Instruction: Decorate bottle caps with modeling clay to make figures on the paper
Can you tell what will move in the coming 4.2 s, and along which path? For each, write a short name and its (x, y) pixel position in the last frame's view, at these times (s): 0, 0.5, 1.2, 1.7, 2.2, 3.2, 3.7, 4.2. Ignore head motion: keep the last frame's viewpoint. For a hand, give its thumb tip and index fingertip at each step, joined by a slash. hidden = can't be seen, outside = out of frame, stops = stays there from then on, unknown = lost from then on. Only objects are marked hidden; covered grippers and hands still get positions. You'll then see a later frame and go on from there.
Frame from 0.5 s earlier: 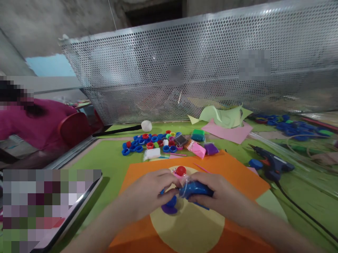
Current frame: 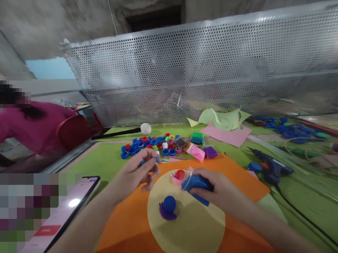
blue clay packet: (197, 187) (197, 191) (197, 192) (197, 192) (197, 186) (201, 209) (200, 214) (216, 165)
small lump of blue clay: (146, 162) (156, 170) (158, 186) (162, 201) (156, 185) (168, 200) (169, 206) (169, 176)
left hand: (157, 157)/(157, 161) (163, 152)/(161, 167) (177, 184)/(185, 186) (181, 194)/(188, 193) (177, 182)/(177, 172) (185, 197)/(173, 211) (190, 204)/(176, 217) (171, 177)/(174, 175)
right hand: (190, 188)/(187, 180) (190, 195)/(187, 186) (190, 197)/(186, 191) (187, 197)/(187, 189) (188, 188)/(188, 181) (190, 186)/(189, 200) (190, 202)/(190, 210) (217, 151)/(213, 150)

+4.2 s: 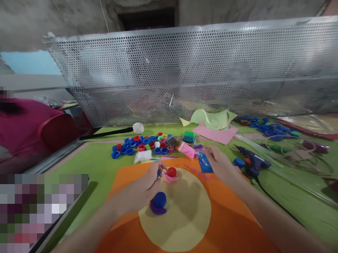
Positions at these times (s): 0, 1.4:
blue clay packet: (204, 162) (210, 151)
small lump of blue clay: (160, 174) (174, 192)
left hand: (161, 174)/(164, 173) (156, 165)/(155, 177)
right hand: (205, 149)/(201, 148) (177, 189)/(172, 183)

